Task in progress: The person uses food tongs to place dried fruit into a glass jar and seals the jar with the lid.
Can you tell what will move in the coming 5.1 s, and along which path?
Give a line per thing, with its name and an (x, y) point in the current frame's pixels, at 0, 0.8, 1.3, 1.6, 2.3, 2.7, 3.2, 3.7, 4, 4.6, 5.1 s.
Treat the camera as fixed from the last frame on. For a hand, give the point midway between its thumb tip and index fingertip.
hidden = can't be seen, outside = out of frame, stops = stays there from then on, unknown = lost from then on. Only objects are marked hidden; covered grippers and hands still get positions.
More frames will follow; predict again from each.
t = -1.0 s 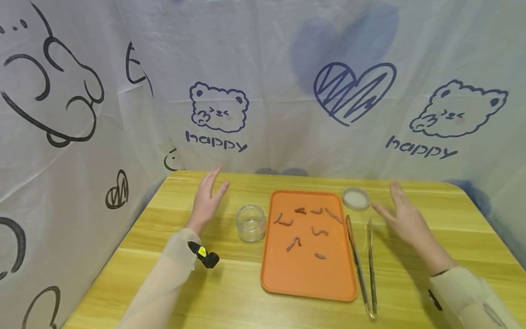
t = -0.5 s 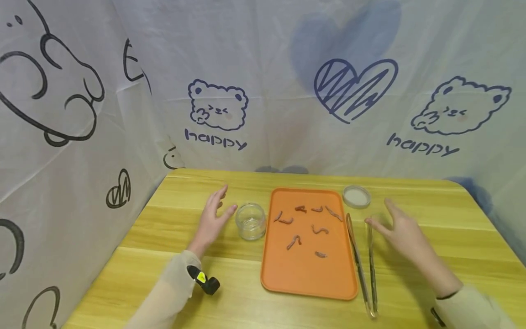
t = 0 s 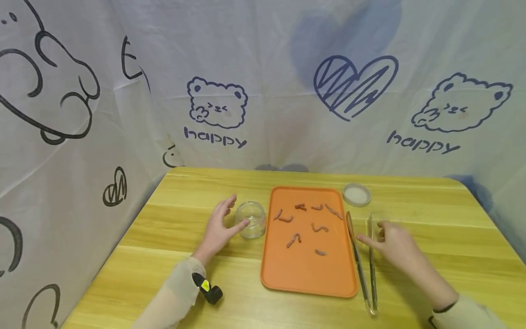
metal food tongs: (364, 260) (366, 261) (380, 261) (382, 254) (384, 231) (381, 225) (379, 221) (380, 219) (372, 214) (330, 207) (304, 209)
long dried fruit strip: (334, 212) (334, 212) (334, 212) (334, 212) (334, 212) (334, 212) (331, 209) (327, 205) (320, 199) (280, 192) (252, 198)
left hand: (242, 205) (247, 215) stops
right hand: (360, 228) (354, 244) (364, 243) (368, 235) (359, 219) (355, 218) (352, 217) (353, 212) (344, 207) (307, 201) (282, 206)

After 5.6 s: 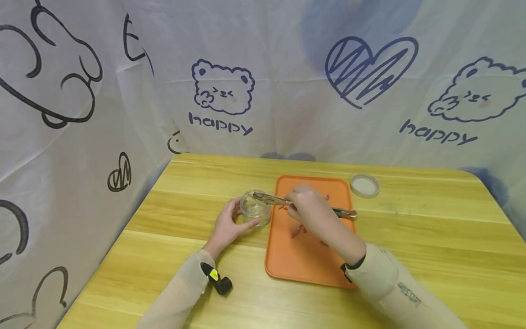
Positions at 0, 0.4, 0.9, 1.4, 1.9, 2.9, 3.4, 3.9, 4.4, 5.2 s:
metal food tongs: (305, 205) (304, 204) (325, 202) (341, 209) (339, 209) (340, 200) (324, 195) (308, 196) (305, 197) (303, 199)
long dried fruit strip: (254, 196) (254, 202) (256, 210) (256, 210) (256, 210) (256, 210) (256, 210) hidden hidden hidden
curved dried fruit strip: (292, 210) (292, 210) (292, 210) (292, 210) (290, 208) (285, 193) (267, 187) (253, 194) (252, 198) (253, 205)
right hand: (283, 203) (283, 202) (304, 196) (314, 206) (314, 208) (317, 197) (301, 193) (287, 196) (284, 197) (283, 198)

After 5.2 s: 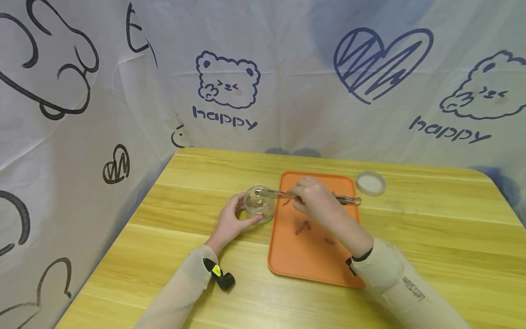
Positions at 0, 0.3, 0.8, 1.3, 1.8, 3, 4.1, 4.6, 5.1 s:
metal food tongs: (308, 196) (317, 193) (344, 190) (377, 197) (384, 203) (380, 200) (327, 190) (312, 195) (309, 196)
short hooked dried fruit strip: (327, 195) (327, 195) (327, 195) (327, 195) (327, 195) (326, 187) (270, 187) (259, 195) (256, 198)
right hand: (288, 195) (295, 191) (320, 186) (350, 190) (356, 197) (353, 192) (304, 187) (290, 195) (287, 197)

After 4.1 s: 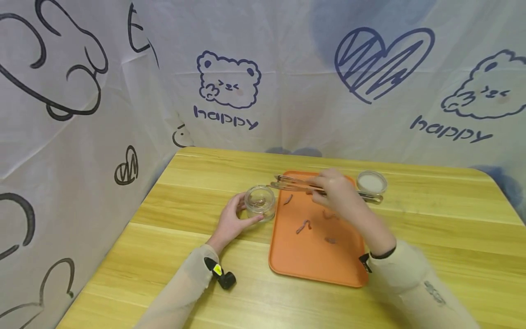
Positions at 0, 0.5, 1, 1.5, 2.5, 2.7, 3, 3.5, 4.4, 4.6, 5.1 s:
metal food tongs: (328, 190) (313, 195) (309, 196) (307, 196) (350, 191) (360, 197) (365, 203) (364, 205) stops
short hooked dried fruit strip: (270, 186) (260, 195) (257, 198) (257, 202) hidden hidden hidden hidden hidden hidden hidden
right hand: (305, 187) (290, 195) (288, 196) (286, 196) (326, 186) (335, 192) (340, 198) stops

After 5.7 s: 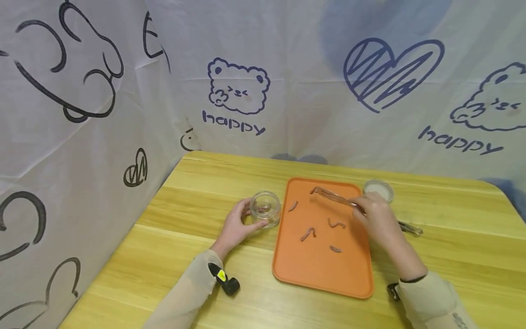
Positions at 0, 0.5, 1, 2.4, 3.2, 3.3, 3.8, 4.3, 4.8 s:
metal food tongs: (367, 210) (338, 205) (320, 208) (344, 190) (338, 193) (337, 194) (343, 197) (342, 191) (320, 192)
dark red folded dried fruit piece: (313, 191) (280, 190) (265, 200) hidden hidden hidden hidden hidden hidden
slim dried fruit strip: (294, 207) (294, 207) (294, 207) (294, 207) (291, 207) (291, 208) (292, 202) (284, 192) (263, 196)
right hand: (345, 203) (316, 200) (299, 204) (324, 192) (318, 196) (318, 198) (324, 199) (321, 192) (302, 193)

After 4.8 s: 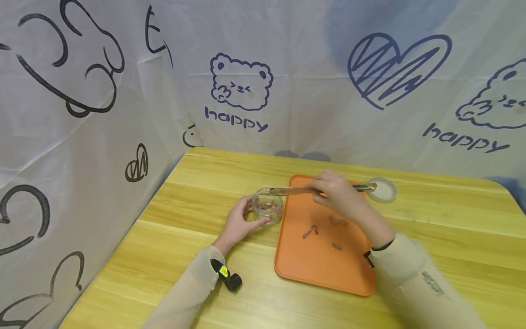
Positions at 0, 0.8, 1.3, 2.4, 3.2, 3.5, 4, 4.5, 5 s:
metal food tongs: (323, 189) (318, 192) (325, 194) (397, 214) (402, 230) (401, 230) (401, 231) (397, 225) (384, 210)
wavy dried fruit strip: (338, 221) (338, 221) (338, 221) (338, 221) (338, 221) (339, 221) (338, 220) (333, 216) (322, 198)
right hand: (304, 191) (299, 194) (307, 192) (367, 206) (373, 224) (372, 225) (372, 226) (368, 220) (356, 206)

